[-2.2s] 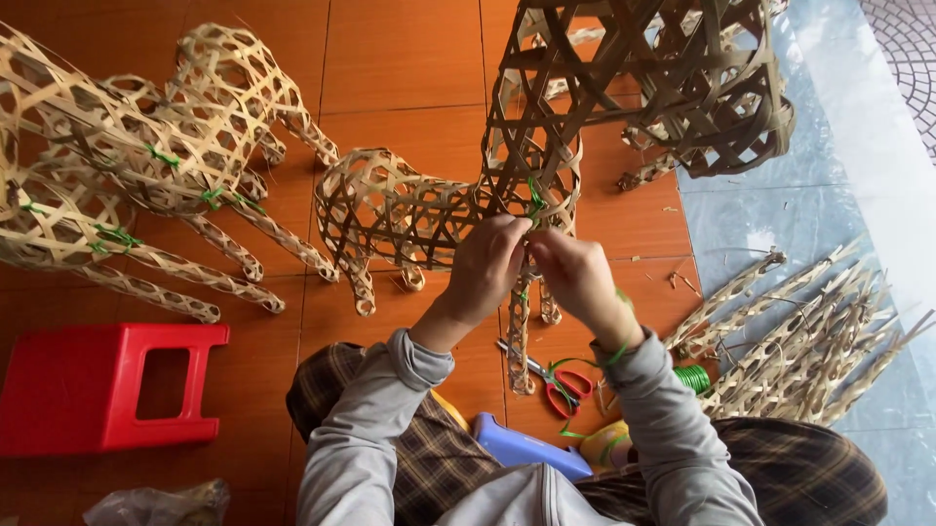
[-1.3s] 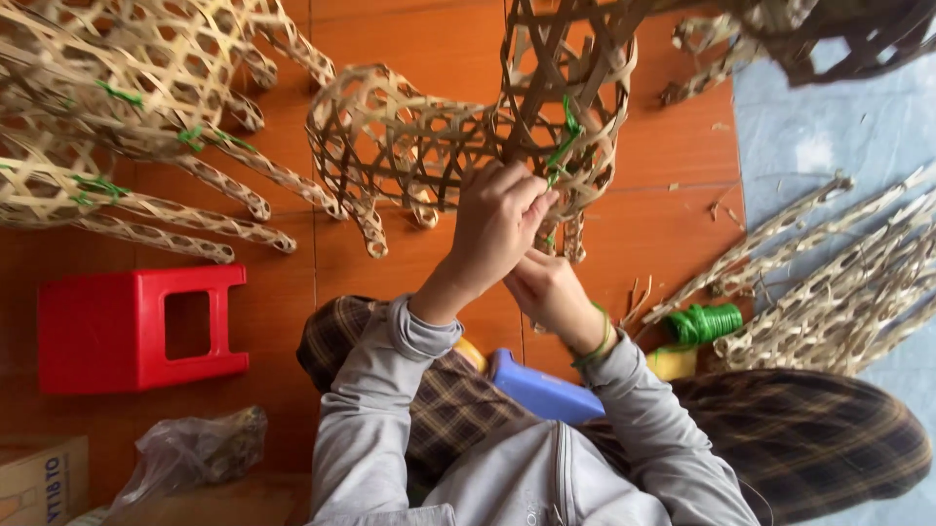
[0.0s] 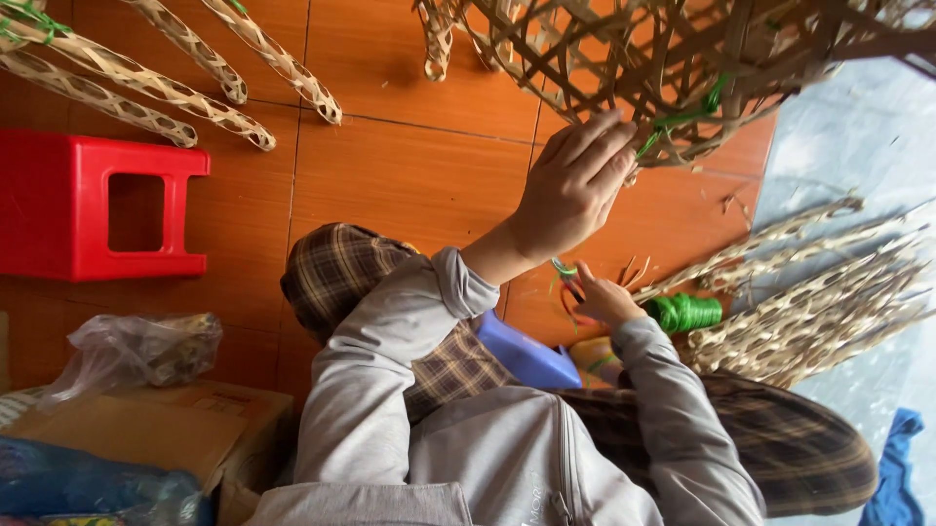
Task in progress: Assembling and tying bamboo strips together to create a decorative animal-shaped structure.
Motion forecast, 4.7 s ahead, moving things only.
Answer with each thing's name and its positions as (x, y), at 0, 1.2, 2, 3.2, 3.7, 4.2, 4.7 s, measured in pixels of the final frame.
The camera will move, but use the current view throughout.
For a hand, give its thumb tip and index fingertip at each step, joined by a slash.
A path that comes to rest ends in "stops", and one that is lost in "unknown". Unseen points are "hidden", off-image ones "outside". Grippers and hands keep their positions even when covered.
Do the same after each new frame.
woven bamboo animal frame: (665, 66) (645, 67) (663, 64) (763, 131) (780, 131) (764, 123) (608, 107)
red-handled scissors: (573, 288) (629, 217) (549, 254) stops
left hand: (626, 170)/(632, 144) (614, 188)/(627, 174) (555, 187)/(551, 146) (605, 193)/(596, 152) (626, 189)/(611, 148) (636, 173)/(622, 141) (540, 89)/(539, 91)
right hand: (578, 306)/(578, 269) (655, 249)/(612, 240) (554, 215)/(604, 182) (605, 222)/(610, 205) (617, 223)/(620, 205) (630, 201)/(638, 193) (605, 253)/(610, 234)

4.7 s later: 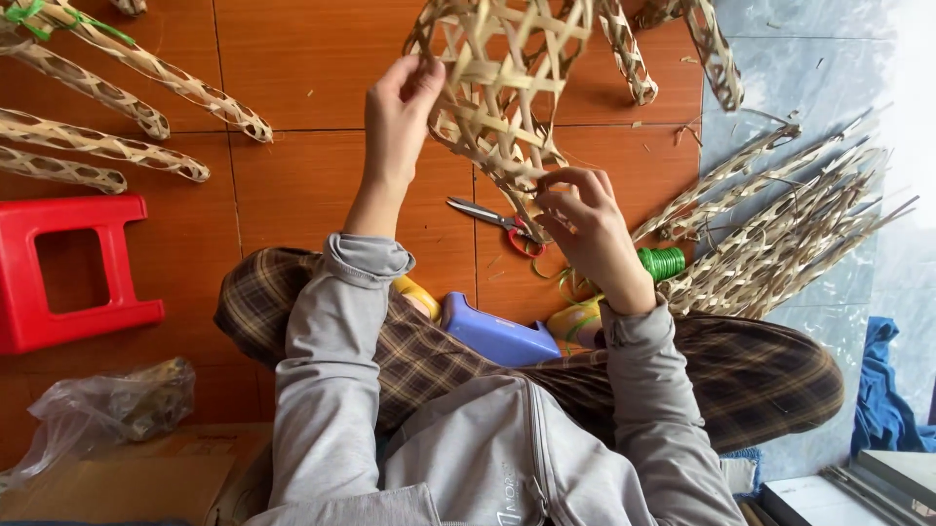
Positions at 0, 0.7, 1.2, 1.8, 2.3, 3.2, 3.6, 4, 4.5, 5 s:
woven bamboo animal frame: (505, 73) (530, 69) (552, 61) (582, 17) (560, 13) (542, 52) (556, 67) (562, 70) (533, 98) (525, 97)
left hand: (442, 66)/(446, 68) (465, 77)/(465, 73) (468, 74)/(461, 51) (495, 148)/(454, 87) (521, 189)/(502, 135) (510, 162)/(445, 74) (493, 76)/(536, 6) (509, 57)/(533, 13) (474, 238)/(456, 174) (478, 244)/(457, 168)
right hand: (538, 219)/(537, 200) (537, 196)/(540, 189) (539, 256)/(575, 173) (622, 150)/(604, 146) (622, 160)/(602, 148) (574, 192)/(583, 159) (569, 206)/(591, 158) (573, 205)/(584, 166) (599, 241)/(602, 201) (584, 277)/(612, 201)

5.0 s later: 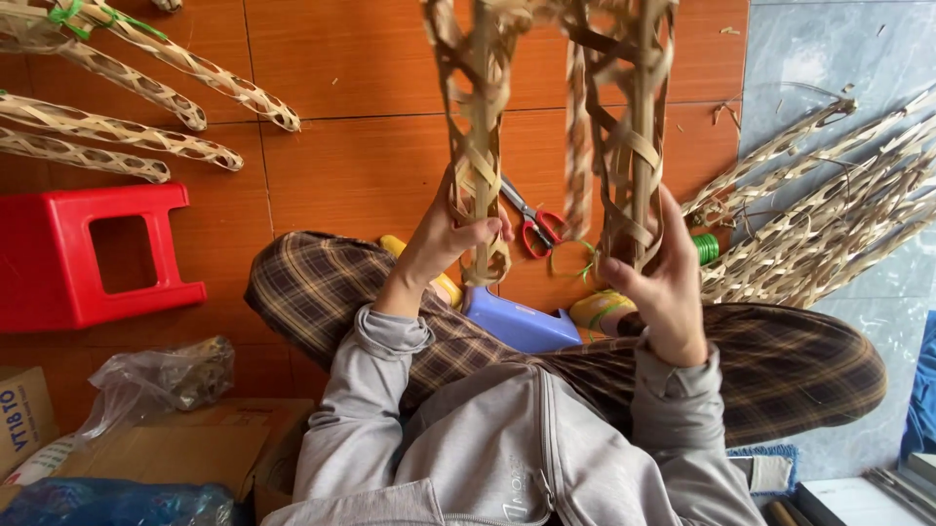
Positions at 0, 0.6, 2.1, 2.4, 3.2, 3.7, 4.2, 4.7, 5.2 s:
woven bamboo animal frame: (553, 66) (470, 68) outside (460, 10) (487, 41) (482, 54) (483, 111) (481, 148) (475, 145)
red-handled scissors: (531, 218) (523, 179) (600, 238) (589, 209) (632, 215) (658, 223) (633, 223) stops
left hand: (501, 222)/(481, 143) (502, 253)/(501, 213) (544, 129)/(562, 64) (544, 168)/(554, 93) (579, 197)/(621, 148) (497, 154)/(518, 136) (509, 263)/(547, 201) (502, 278)/(512, 251) (513, 275)/(513, 242)
right hand: (610, 255)/(643, 175) (529, 205)/(529, 195) (600, 271)/(570, 253) (638, 222)/(551, 229) (604, 215)/(601, 213) (659, 204)/(663, 187) (621, 303)/(626, 230) (599, 371)/(626, 323) (591, 348)/(614, 277)

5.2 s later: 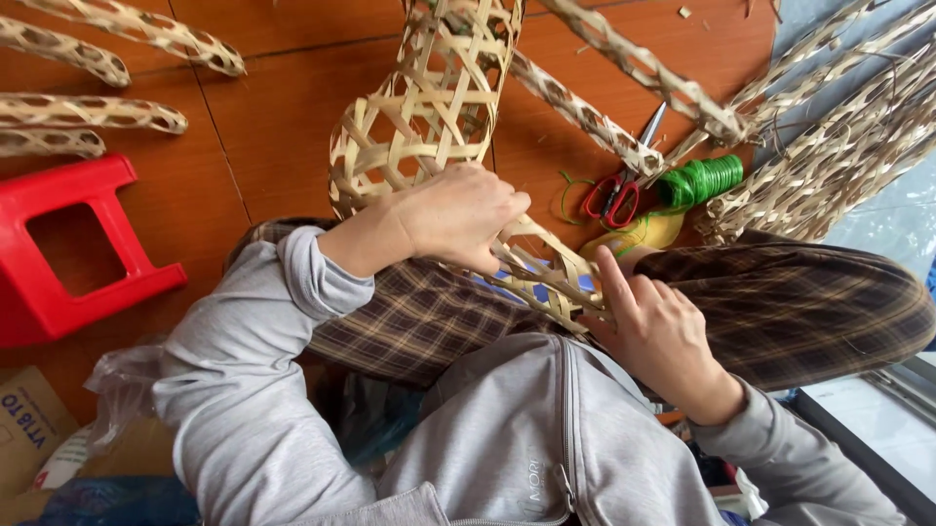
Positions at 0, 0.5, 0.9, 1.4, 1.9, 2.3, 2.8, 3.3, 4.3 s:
woven bamboo animal frame: (436, 102) (436, 104) (430, 86) (448, 87) (494, 22) outside (431, 8) outside outside
left hand: (493, 256)/(490, 218) (480, 271)/(478, 238) (497, 252)/(537, 164) (477, 205)/(513, 189) (469, 55)/outside outside outside unknown
right hand: (585, 327)/(605, 250) (615, 351)/(638, 332) (610, 307)/(620, 238) (605, 356)/(622, 318) (607, 269)/(608, 244) (575, 282)/(571, 261) (549, 301)/(547, 276) (590, 194)/(589, 181) (562, 134)/(543, 102)

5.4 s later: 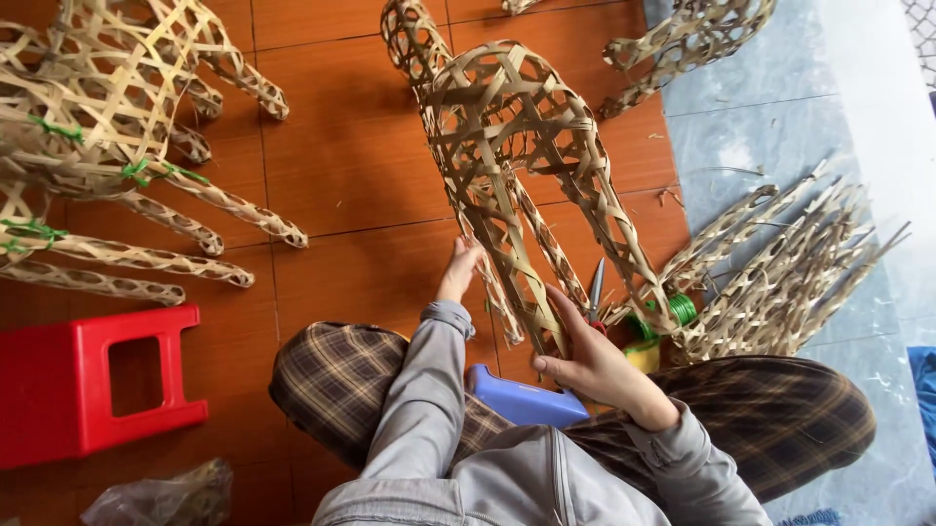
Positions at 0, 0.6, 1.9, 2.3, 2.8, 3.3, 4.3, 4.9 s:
woven bamboo animal frame: (505, 131) (549, 145) (544, 165) (538, 163) (561, 163) (567, 159) (554, 166) (627, 158)
left hand: (486, 242)/(463, 230) (438, 222)/(416, 207) (450, 204)/(462, 201) (432, 195)/(453, 194) (444, 180)/(470, 186) (441, 185)/(478, 199) (431, 182)/(458, 182) (505, 218)/(487, 205)
right hand: (535, 360)/(547, 284) (583, 232)/(594, 219) (605, 223)/(611, 223) (602, 210)/(619, 200) (603, 204)/(615, 196) (603, 203)/(614, 199) (591, 220)/(597, 226) (542, 240)/(543, 222)

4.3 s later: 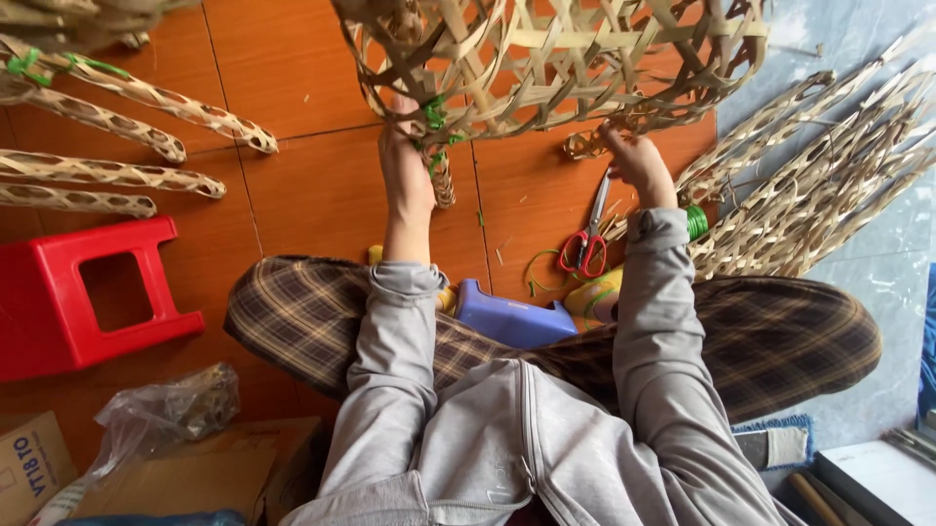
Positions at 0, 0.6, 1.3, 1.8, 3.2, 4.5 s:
woven bamboo animal frame: (556, 66) (647, 56) outside (589, 47) (614, 127) (602, 85)
left hand: (397, 96)/(433, 93) (492, 138)/(472, 120) (479, 146)/(453, 107) (489, 101)/(431, 47) (464, 93)/(463, 77) (474, 105)/(473, 95)
right hand: (599, 133)/(606, 139) (538, 162)/(540, 138) (588, 129)/(570, 128) (595, 158)/(579, 158) (568, 152)/(579, 124) (657, 235)/(665, 204)

